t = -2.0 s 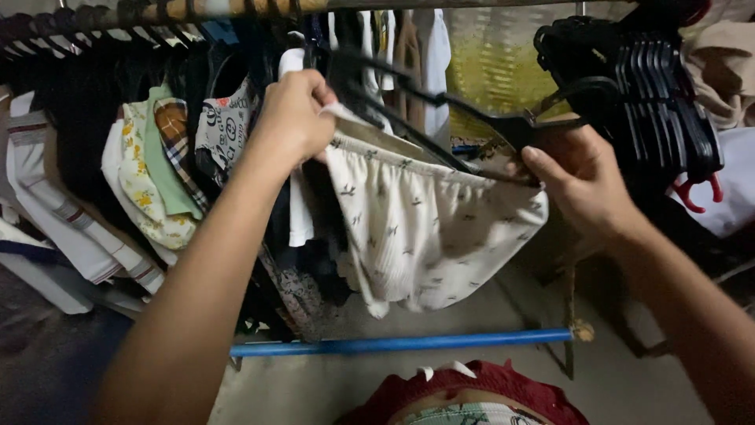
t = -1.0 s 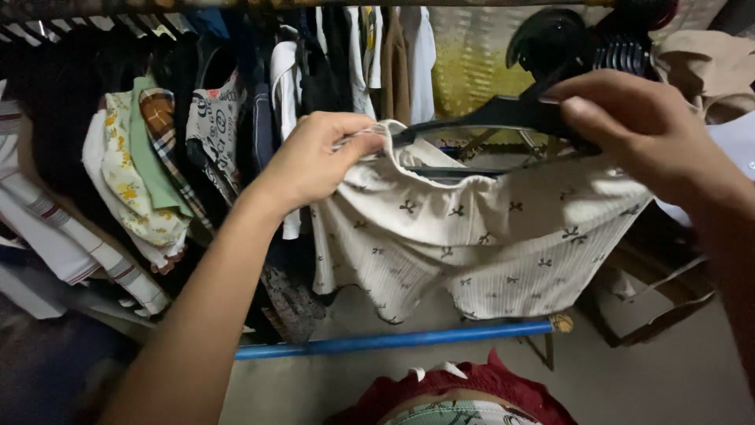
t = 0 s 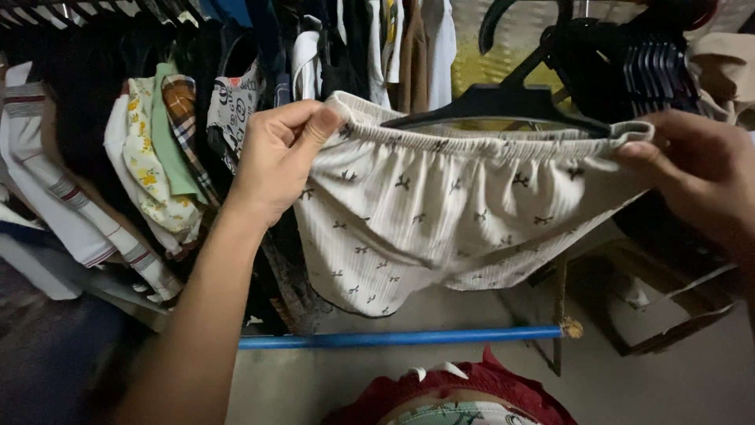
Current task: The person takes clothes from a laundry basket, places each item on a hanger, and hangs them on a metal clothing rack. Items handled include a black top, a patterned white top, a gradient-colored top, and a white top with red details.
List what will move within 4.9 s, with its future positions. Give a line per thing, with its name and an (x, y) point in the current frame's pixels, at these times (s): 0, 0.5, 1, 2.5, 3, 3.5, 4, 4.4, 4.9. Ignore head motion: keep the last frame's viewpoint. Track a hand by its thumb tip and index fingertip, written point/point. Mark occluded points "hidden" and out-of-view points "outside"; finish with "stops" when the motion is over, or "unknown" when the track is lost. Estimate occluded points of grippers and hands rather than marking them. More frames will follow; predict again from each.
white bow-patterned shorts: (454, 213) (476, 220) (489, 234) (600, 244) (490, 183) (394, 159) (381, 167) (394, 144) (394, 144)
black plastic hanger: (505, 104) (527, 99) (531, 142) (551, 133) (469, 94) (401, 62) (383, 65) (378, 44) (378, 44)
left hand: (337, 114)/(341, 143) (334, 121)/(344, 114) (360, 131)/(367, 133) (562, 126)/(541, 122) (377, 90)/(369, 82) (357, 116)/(347, 98) (357, 111)/(344, 95) (357, 111)/(344, 95) (360, 124)/(345, 108)
right hand: (624, 151)/(617, 143) (671, 154)/(664, 152) (661, 197)/(659, 198) (593, 143)/(580, 153) (487, 94)/(473, 103) (393, 45)/(389, 50) (375, 55)/(377, 63) (398, 60)/(395, 64) (457, 99)/(444, 104)

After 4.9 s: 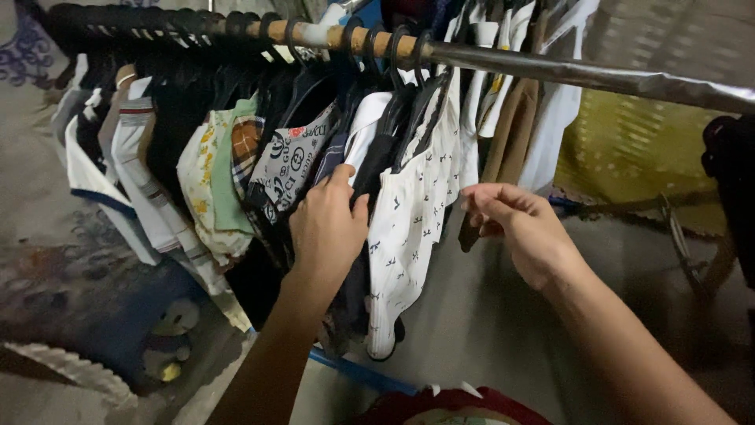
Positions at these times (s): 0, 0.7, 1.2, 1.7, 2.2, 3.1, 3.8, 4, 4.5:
left hand: (362, 201)/(352, 179) (366, 213)/(352, 188) (442, 215)/(435, 193) (405, 144)/(407, 120) (402, 118)/(408, 98) (544, 169)/(551, 145) outside outside outside
right hand: (479, 195)/(464, 195) (490, 222)/(473, 221) (489, 219)/(469, 218) (450, 133)/(436, 131) (459, 144)/(450, 140) (582, 196)/(586, 180) outside outside outside

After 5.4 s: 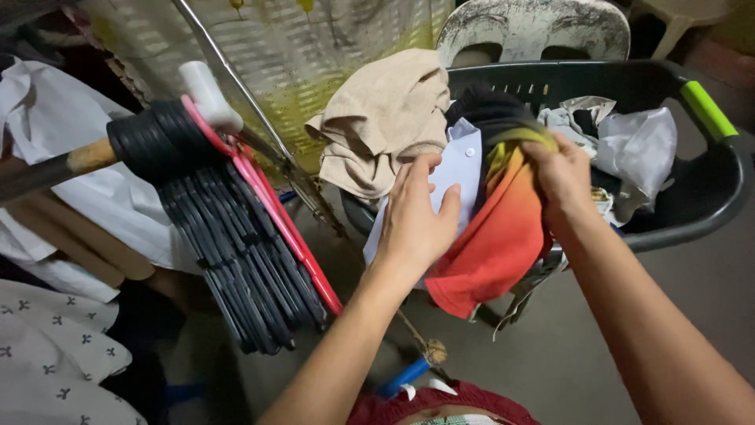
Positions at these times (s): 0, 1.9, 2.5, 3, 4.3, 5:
black-yellow-red gradient shorts: (501, 207) (579, 392) outside outside outside (189, 423)
left hand: (455, 191)/(437, 163) (476, 270)/(475, 262) (292, 386)/(313, 379) outside (115, 334)/(153, 327) (19, 332)/(74, 318)
right hand: (520, 146)/(526, 140) outside/(694, 399) (437, 385)/(449, 377) (254, 403)/(239, 384) (302, 408)/(296, 388) outside

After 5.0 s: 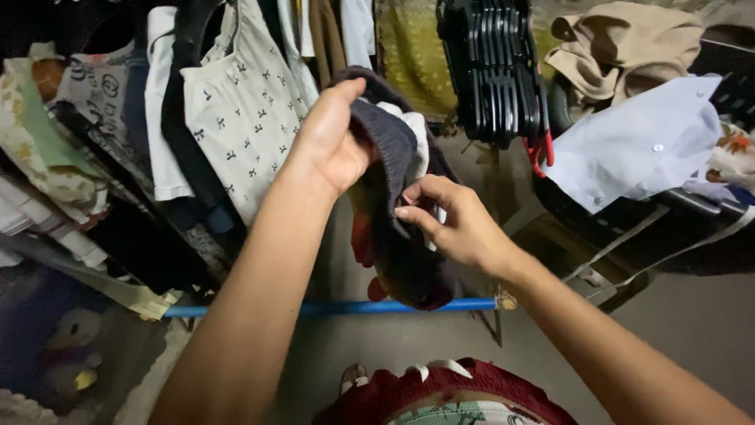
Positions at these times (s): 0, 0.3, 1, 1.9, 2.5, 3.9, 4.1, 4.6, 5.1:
black-yellow-red gradient shorts: (401, 201) (392, 237) (376, 286) (402, 265) (395, 269) (391, 278) (385, 279) (382, 293) (372, 297)
left hand: (355, 77)/(371, 93) (393, 109)/(402, 124) (362, 219)/(377, 207) (403, 160)/(414, 169) (348, 134)/(365, 146) (381, 128)/(399, 135) (378, 124)/(398, 133) (314, 163)/(291, 159) (383, 226)/(385, 251)
right hand: (397, 216)/(403, 206) (385, 186)/(389, 183) (497, 37)/(503, 26) (450, 82)/(443, 109) (441, 225)/(456, 242) (382, 209)/(388, 215) (383, 202)/(382, 197) (393, 241)/(403, 247) (378, 249)/(386, 256)

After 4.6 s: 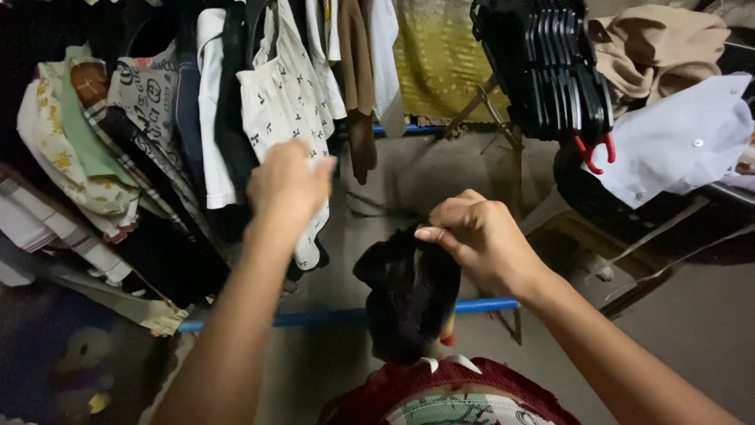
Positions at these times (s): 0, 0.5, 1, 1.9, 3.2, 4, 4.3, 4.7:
black-yellow-red gradient shorts: (410, 289) (397, 295) (378, 292) (361, 286) (355, 264) (365, 265) (358, 267) (355, 252)
left hand: (332, 164)/(307, 160) (403, 225)/(404, 250) (396, 238)/(390, 250) (388, 219)/(403, 218) (356, 123)/(355, 138) (374, 162)/(376, 170) (360, 164)/(365, 171) (358, 162)/(359, 168)
right hand: (420, 237)/(429, 244) (404, 246)/(411, 253) (394, 252)/(397, 253) (485, 20)/(456, 31) (398, 109)/(392, 156) (448, 144)/(429, 164) (597, 57)/(568, 80) (489, 137)/(488, 134)

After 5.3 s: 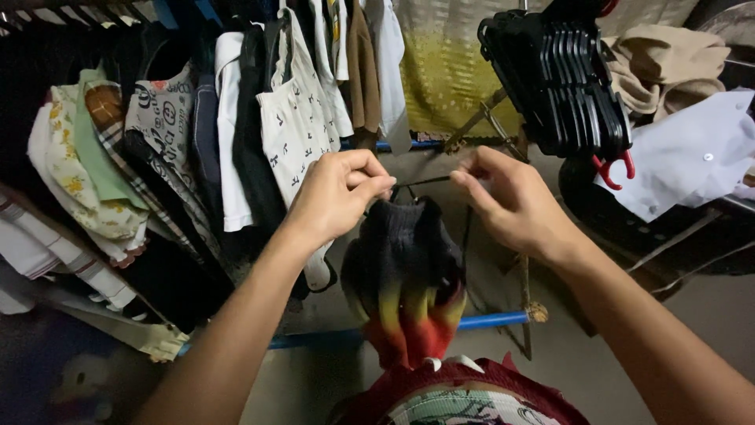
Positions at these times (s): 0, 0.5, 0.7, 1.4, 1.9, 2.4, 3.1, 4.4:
black-yellow-red gradient shorts: (405, 277) (399, 261) (407, 249) (424, 272) (418, 270) (424, 269) (420, 278) (409, 268)
left hand: (387, 185)/(389, 192) (369, 180)/(366, 190) (370, 143)/(376, 158) (437, 149)/(434, 137) (435, 150)/(443, 143) (439, 144)/(443, 158) (420, 145)/(441, 157) (376, 207)/(352, 233)
right hand: (457, 181)/(454, 185) (511, 143)/(502, 156) (519, 112)/(480, 134) (466, 151)/(466, 131) (456, 161)/(447, 158) (452, 136)/(446, 130) (436, 181)/(418, 144) (486, 77)/(482, 64)

